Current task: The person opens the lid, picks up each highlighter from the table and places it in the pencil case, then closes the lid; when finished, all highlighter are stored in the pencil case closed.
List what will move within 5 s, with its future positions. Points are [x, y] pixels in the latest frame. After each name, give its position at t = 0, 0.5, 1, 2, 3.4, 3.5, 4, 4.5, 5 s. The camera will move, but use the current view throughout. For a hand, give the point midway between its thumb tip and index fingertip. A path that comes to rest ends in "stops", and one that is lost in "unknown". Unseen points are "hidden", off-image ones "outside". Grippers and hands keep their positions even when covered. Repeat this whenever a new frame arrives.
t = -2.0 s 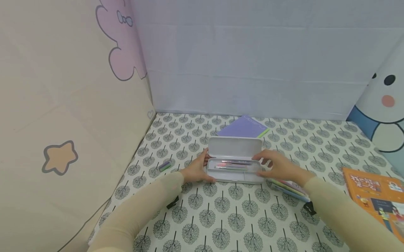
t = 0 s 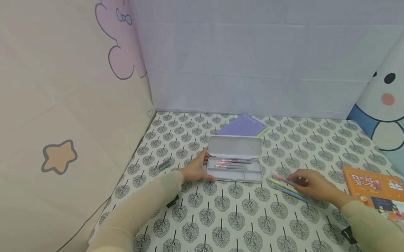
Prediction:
pink highlighter: [290, 183] [286, 177] [267, 168] [226, 169] stops
right hand: [289, 184] [285, 177] [268, 170] [228, 174] [267, 177] [271, 179] [289, 187] [291, 187] [285, 186]

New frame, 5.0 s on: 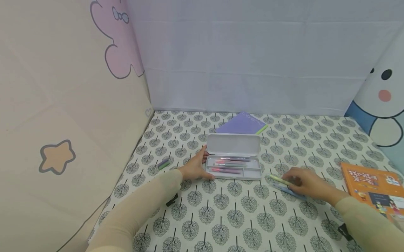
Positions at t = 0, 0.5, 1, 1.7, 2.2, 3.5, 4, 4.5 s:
yellow highlighter: [284, 182] [281, 179] [270, 170] [234, 167] [224, 172] [226, 175] stops
right hand: [284, 184] [282, 179] [274, 172] [237, 168] [224, 171] [260, 177] [278, 189] [287, 194]

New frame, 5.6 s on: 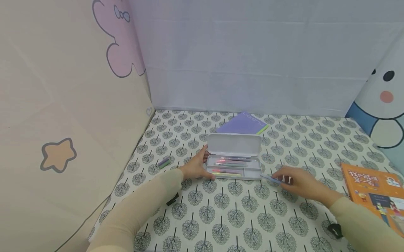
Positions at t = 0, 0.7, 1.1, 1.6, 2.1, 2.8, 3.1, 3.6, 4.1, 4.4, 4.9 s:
blue highlighter: [276, 181] [238, 168] [227, 169] [224, 171] stops
left hand: [211, 160] [211, 160] [211, 160] [211, 160] [211, 160] [212, 160] [211, 158] [213, 150] [212, 138] [212, 134] [211, 134]
right hand: [275, 183] [242, 171] [228, 170] [222, 173] [228, 172] [249, 168] [256, 164] [262, 148] [258, 136] [256, 135] [257, 138]

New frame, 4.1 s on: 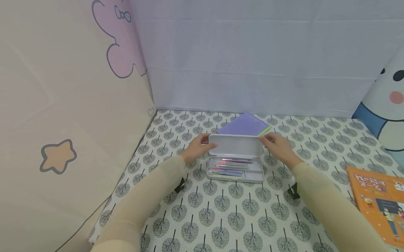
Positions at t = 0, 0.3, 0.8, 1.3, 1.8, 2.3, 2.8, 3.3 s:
white hinged pencil case: [235, 157] [235, 158] [235, 159] [235, 163] [236, 167] stops
left hand: [212, 139] [213, 135] [212, 135] [214, 143] [217, 158] [216, 170] [216, 173] [216, 174]
right hand: [260, 138] [258, 136] [258, 140] [257, 145] [255, 159] [255, 172] [254, 177] [254, 178]

